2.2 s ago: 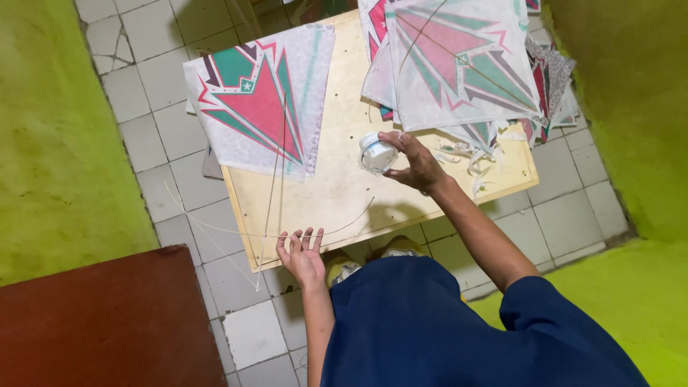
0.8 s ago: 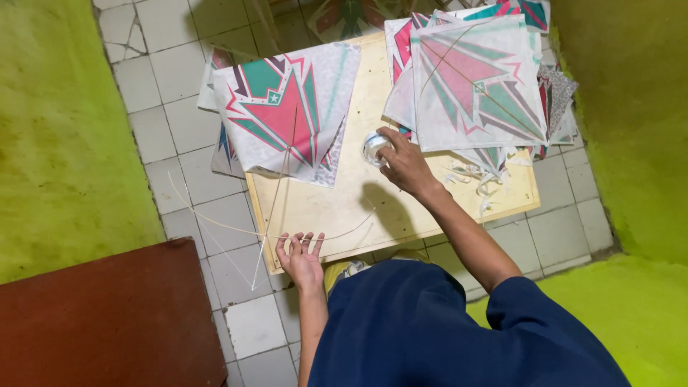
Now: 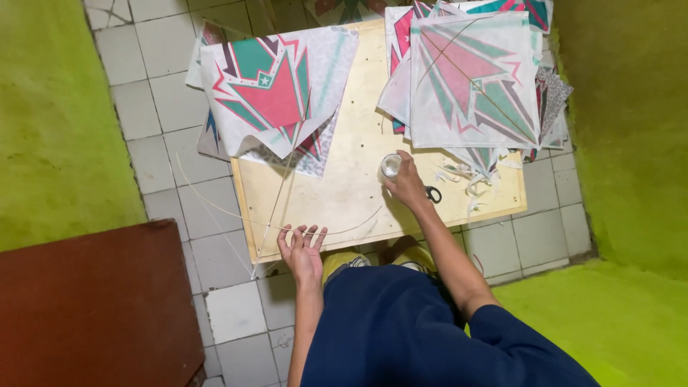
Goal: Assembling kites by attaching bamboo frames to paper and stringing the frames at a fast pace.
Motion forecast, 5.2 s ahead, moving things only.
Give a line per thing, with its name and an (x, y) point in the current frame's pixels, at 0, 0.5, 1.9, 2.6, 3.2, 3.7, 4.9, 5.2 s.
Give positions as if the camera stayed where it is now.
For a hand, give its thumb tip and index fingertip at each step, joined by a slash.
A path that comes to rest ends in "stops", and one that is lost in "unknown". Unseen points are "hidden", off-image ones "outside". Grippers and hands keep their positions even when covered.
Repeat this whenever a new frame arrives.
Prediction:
bamboo kite frame with string: (277, 202) (271, 214) (254, 183) (256, 184) (251, 182) (244, 185) (247, 186) (252, 197)
left hand: (293, 232)/(289, 227) (294, 240)/(288, 235) (270, 209)/(266, 203) (270, 212)/(265, 205) (263, 214)/(258, 207) (258, 214)/(254, 208) (257, 217)/(253, 210) (264, 226)/(261, 221)
right hand: (386, 184)/(398, 153) (413, 185)/(446, 159) (349, 230)/(351, 204) (359, 218)/(350, 203) (354, 218)/(345, 207) (359, 219)/(350, 205) (363, 221)/(351, 207) (371, 226)/(366, 200)

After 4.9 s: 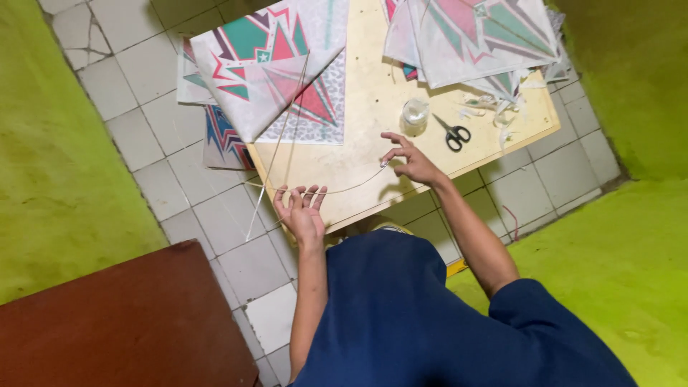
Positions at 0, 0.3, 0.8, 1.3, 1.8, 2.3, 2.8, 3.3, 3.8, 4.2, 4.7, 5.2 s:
bamboo kite frame with string: (272, 163) (281, 173) (291, 174) (295, 176) (297, 176) (296, 174) (296, 177) (293, 180) (295, 182) stops
left hand: (291, 193)/(285, 187) (299, 201)/(295, 197) (313, 197)/(307, 195) (318, 196)/(312, 193) (319, 194)/(313, 191) (319, 192)/(313, 191) (320, 195)/(316, 193) (317, 199)/(312, 197) (317, 198)/(313, 197) (317, 201)/(313, 199) stops
right hand: (397, 177)/(382, 165) (406, 180)/(394, 155) (405, 171)/(399, 144) (419, 157)/(413, 134) (404, 164)/(395, 146) (409, 148)/(400, 127) (400, 171)/(388, 152) (412, 145)/(402, 125) (396, 175)/(381, 164) (412, 145)/(398, 136) (404, 161)/(389, 159) (404, 167)/(389, 160)

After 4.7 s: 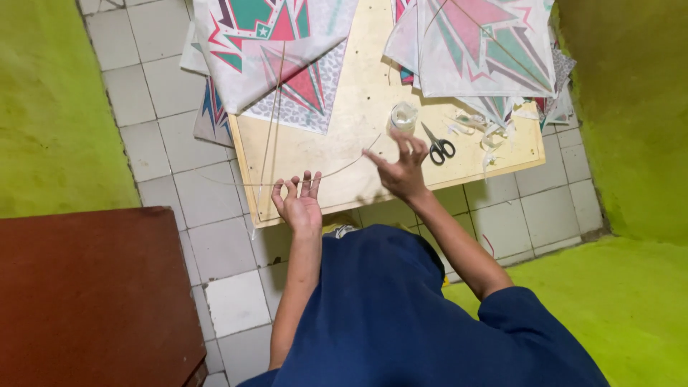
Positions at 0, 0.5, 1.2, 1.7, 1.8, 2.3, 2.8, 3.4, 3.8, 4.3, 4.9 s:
bamboo kite frame with string: (264, 161) (263, 159) (262, 152) (269, 151) (268, 149) (268, 154) (269, 159) (287, 174) (295, 174) (290, 135) (276, 126)
left hand: (283, 184)/(280, 181) (282, 181)/(278, 179) (281, 177)/(277, 174) (287, 178)/(282, 175) (285, 176)/(281, 173) (285, 183)/(281, 180) (285, 188)/(280, 183) (313, 204)/(303, 201) (324, 197)/(315, 194) (309, 166)/(302, 161) (289, 158)/(287, 154)
right hand: (381, 156)/(366, 151) (381, 164)/(365, 152) (373, 166)/(359, 155) (381, 168)/(369, 156) (376, 175)/(359, 164) (383, 178)/(377, 156) (418, 153)/(423, 132) (399, 133)/(406, 124) (402, 134)/(403, 127) (400, 136)/(403, 129) (399, 132)/(408, 127)

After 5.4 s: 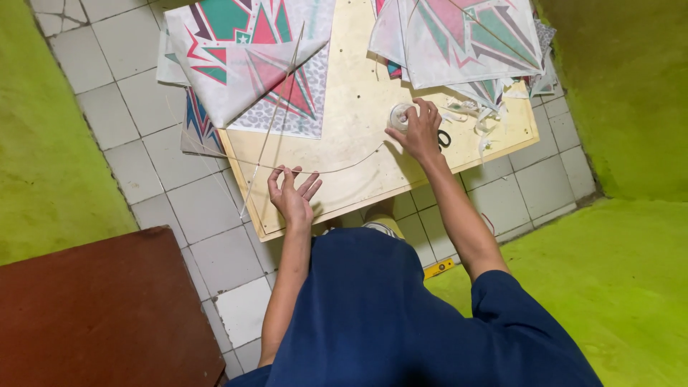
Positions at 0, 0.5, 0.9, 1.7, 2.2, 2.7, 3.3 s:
bamboo kite frame with string: (264, 144) (263, 142) (263, 141) (266, 140) (269, 139) (268, 145) (280, 152)
left hand: (283, 168)/(282, 166) (279, 167)/(278, 165) (279, 166)/(278, 165) (281, 170)/(280, 169) (285, 169)/(284, 166) (287, 171)/(284, 170) (306, 175)/(304, 175)
right hand: (390, 131)/(407, 119) (386, 159)/(387, 142) (378, 159)/(380, 139) (377, 160)/(381, 136) (364, 180)/(358, 157) (389, 158)/(384, 144) (395, 169)/(380, 152)

